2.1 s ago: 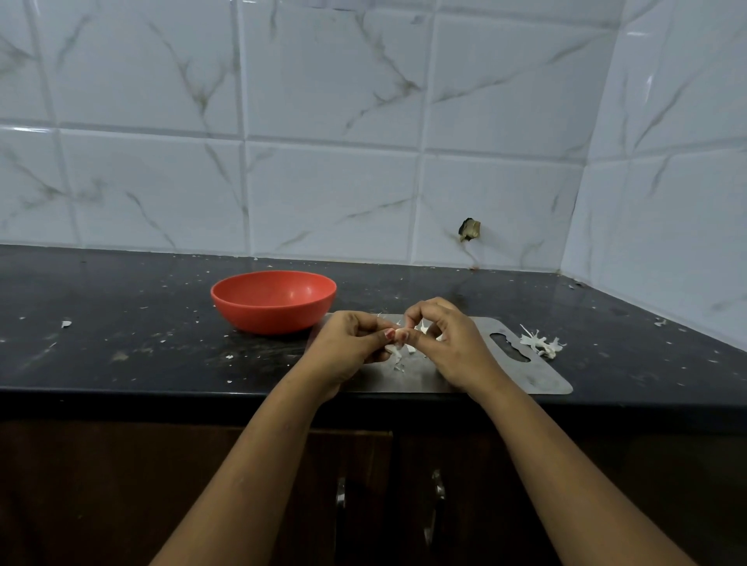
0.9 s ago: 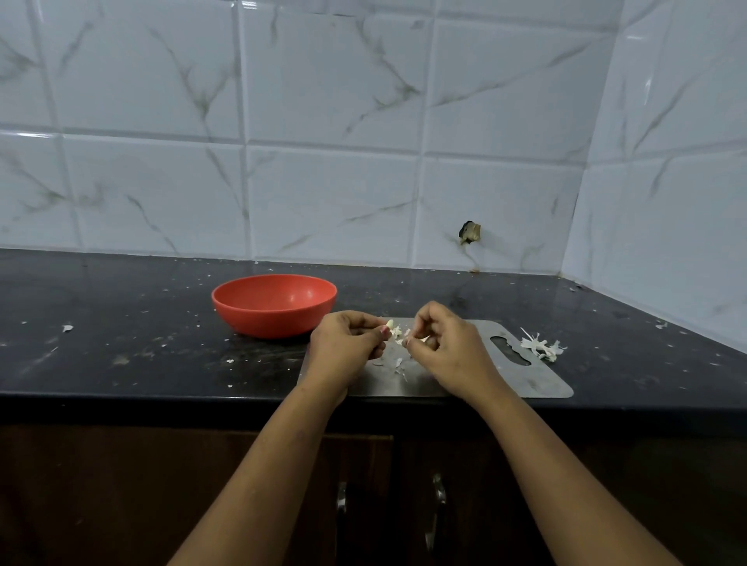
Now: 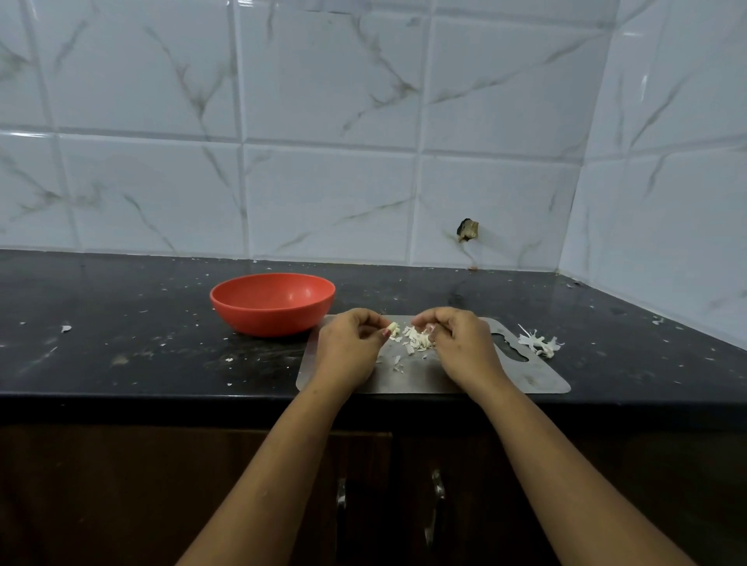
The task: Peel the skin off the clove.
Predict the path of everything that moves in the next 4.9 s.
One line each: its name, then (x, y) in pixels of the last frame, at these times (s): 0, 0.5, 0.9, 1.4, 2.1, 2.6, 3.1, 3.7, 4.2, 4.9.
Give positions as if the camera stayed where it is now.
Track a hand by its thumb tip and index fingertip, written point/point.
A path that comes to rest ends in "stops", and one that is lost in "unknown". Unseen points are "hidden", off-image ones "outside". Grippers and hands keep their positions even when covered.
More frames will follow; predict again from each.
small white garlic clove: (392, 327) (385, 325) (382, 328) (376, 330) (337, 280) hidden hidden hidden hidden hidden
left hand: (391, 326)/(389, 322) (383, 324)/(384, 322) (379, 322)/(381, 320) (374, 326)/(376, 325) (333, 275)/(333, 275) (281, 285)/(299, 284) (423, 355)/(421, 339) (376, 336)/(398, 329) (358, 342)/(385, 325) (370, 338)/(388, 327)
right hand: (430, 322)/(410, 321) (439, 323)/(425, 325) (424, 322)/(408, 327) (417, 331)/(403, 329) (439, 339)/(416, 350) (420, 326)/(400, 334) (411, 322)/(415, 318) (445, 321)/(427, 314) (426, 331)/(415, 329) (436, 335)/(422, 328)

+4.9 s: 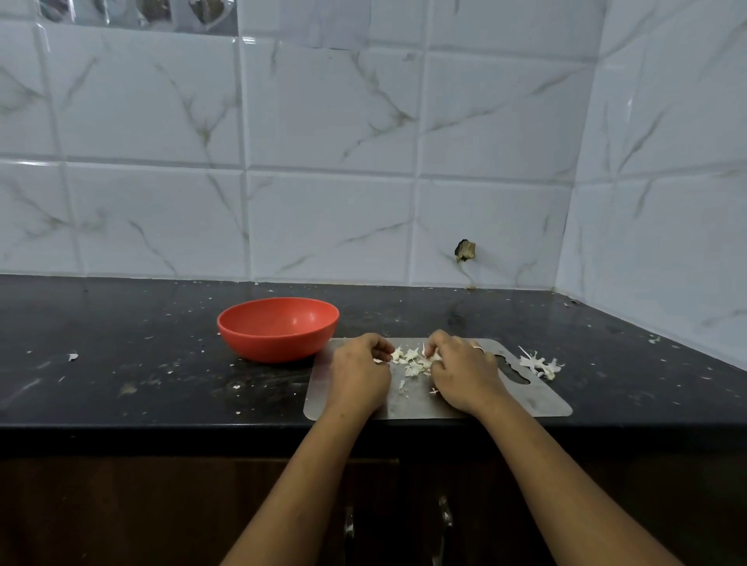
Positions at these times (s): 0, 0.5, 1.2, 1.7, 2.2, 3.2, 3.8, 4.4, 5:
small white garlic clove: hidden (429, 365) (417, 357) (413, 359) (415, 356) (394, 351) (394, 351) stops
left hand: (374, 363)/(392, 351) (374, 360)/(391, 351) (410, 356)/(413, 353) (406, 358)/(409, 358) (409, 354)/(413, 359) (393, 351)/(396, 357) (395, 356)/(394, 349) (390, 345)/(395, 348) (390, 347)/(398, 350)
right hand: (439, 358)/(425, 352) (440, 362)/(427, 363) (413, 359)/(412, 353) (415, 358)/(413, 356) (414, 355)/(419, 351) (425, 343)/(440, 346) (430, 351)/(419, 353) (398, 351)/(396, 345) (404, 350)/(399, 354)

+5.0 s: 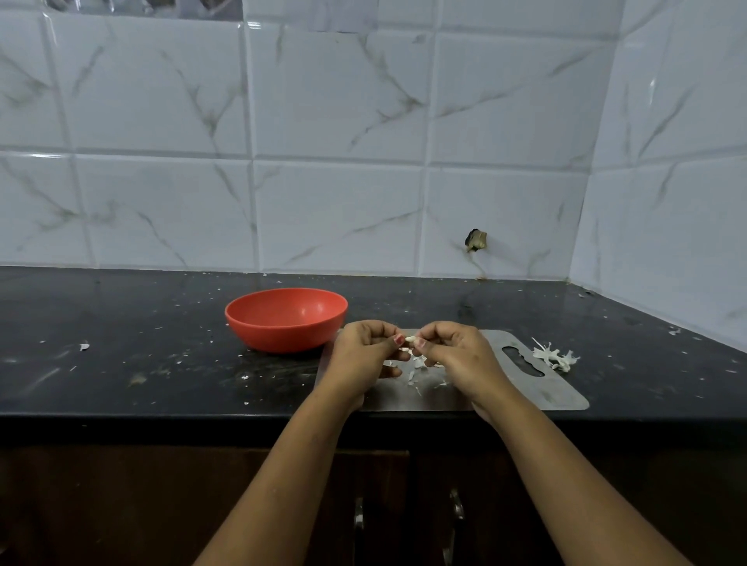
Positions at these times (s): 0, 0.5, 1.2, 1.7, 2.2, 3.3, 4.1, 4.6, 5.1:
small white garlic clove: (410, 340) (408, 340) (417, 331) (422, 333) (424, 335) hidden hidden hidden hidden
left hand: (400, 338)/(408, 341) (397, 334)/(403, 339) (383, 335)/(390, 338) (384, 362)/(404, 354) (394, 353)/(399, 339) (342, 345)/(355, 344) (346, 339)/(354, 341) (375, 332)/(379, 336) (375, 328)/(379, 337)
right hand: (414, 341)/(409, 345) (410, 340)/(409, 344) (422, 333)/(420, 339) (426, 332)/(421, 338) (425, 335)/(423, 340) (334, 302)/(327, 308) (376, 341)/(364, 344) (380, 331)/(374, 330) (391, 328)/(379, 333)

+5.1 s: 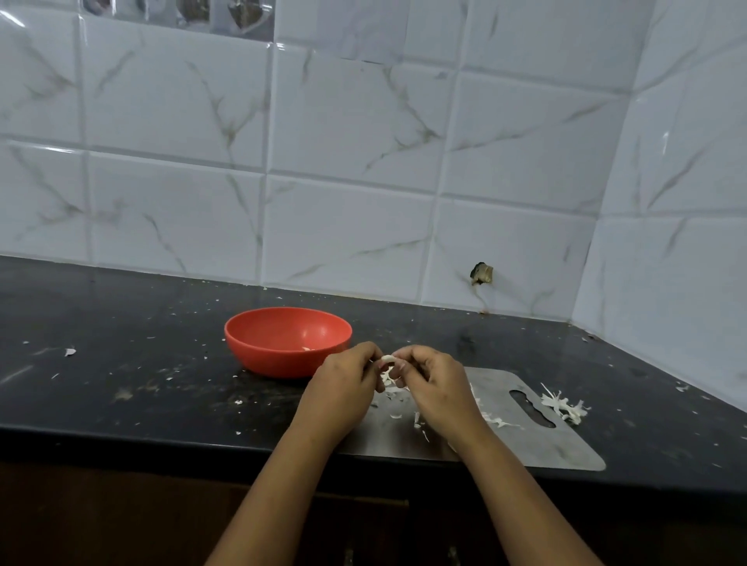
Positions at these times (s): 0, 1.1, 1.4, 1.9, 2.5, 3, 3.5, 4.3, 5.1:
slender white garlic clove: (389, 358) (380, 379) (382, 371) (383, 364) (374, 360) (382, 367) stops
left hand: (380, 360)/(384, 370) (375, 366)/(384, 387) (381, 361)/(378, 383) (377, 357)/(378, 376) (368, 348)/(372, 371) (377, 354)/(374, 380) (384, 367)/(381, 377) (381, 367)/(389, 373) (380, 369)/(380, 367)
right hand: (397, 362)/(385, 366) (386, 381)/(369, 377) (386, 375)/(379, 383) (395, 370)/(388, 383) (398, 373)/(392, 374) (385, 367)/(381, 370) (396, 362)/(385, 366) (397, 364)/(388, 368) (391, 364)/(385, 371)

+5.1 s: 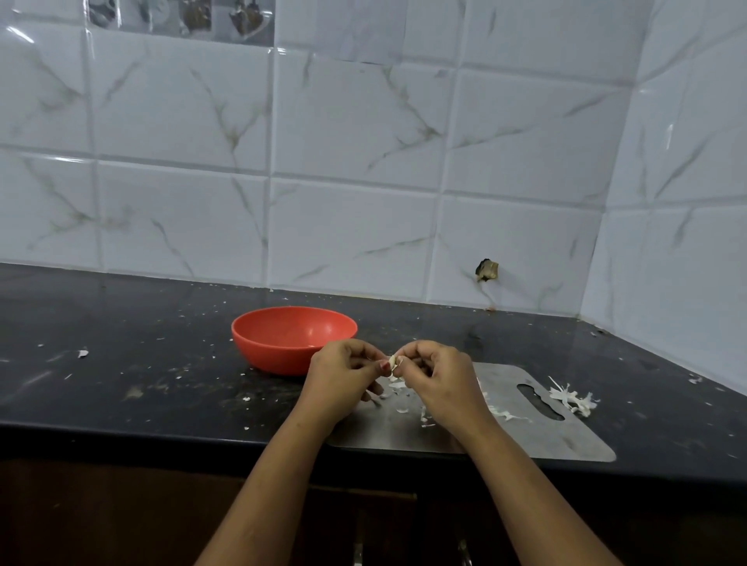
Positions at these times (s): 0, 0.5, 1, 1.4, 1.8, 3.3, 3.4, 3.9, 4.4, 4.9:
left hand: (385, 364)/(385, 362) (385, 365)/(395, 359) (380, 364)/(385, 358) (380, 364)/(385, 356) (377, 363)/(383, 358) (387, 356)/(391, 359) (387, 354)/(389, 360) (391, 348)/(387, 362) (382, 356)/(382, 358) (394, 363)/(389, 360)
right hand: (396, 358)/(390, 365) (399, 355)/(392, 362) (418, 347)/(410, 349) (410, 346)/(406, 361) (395, 360)/(389, 354) (405, 355)/(402, 361) (404, 354)/(401, 360) (413, 350)/(408, 357) (397, 362)/(403, 366) (404, 355)/(396, 354)

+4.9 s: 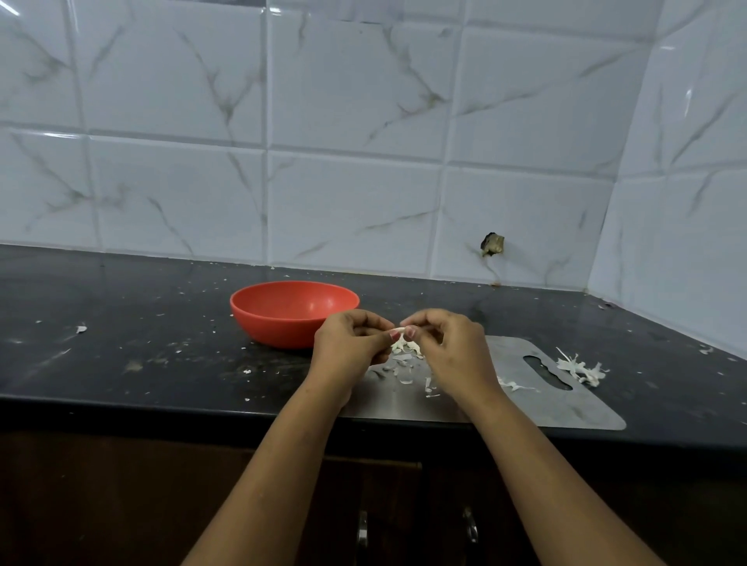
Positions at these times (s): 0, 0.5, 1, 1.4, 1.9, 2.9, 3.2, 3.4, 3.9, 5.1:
left hand: (397, 335)/(392, 332) (391, 320)/(399, 324) (393, 319)/(399, 324) (391, 316)/(393, 330) (397, 328)/(401, 323) (394, 329)/(395, 331) (393, 333)/(395, 333) (394, 327)/(397, 325) (394, 326)/(395, 316) (392, 326)/(391, 339)
right hand: (407, 326)/(399, 326) (408, 321)/(403, 326) (405, 326)/(398, 338) (409, 326)/(395, 325) (406, 323)/(407, 322) (405, 327)/(401, 334) (412, 325)/(403, 336) (409, 324)/(401, 335) (414, 330)/(400, 332) (403, 337)/(397, 347)

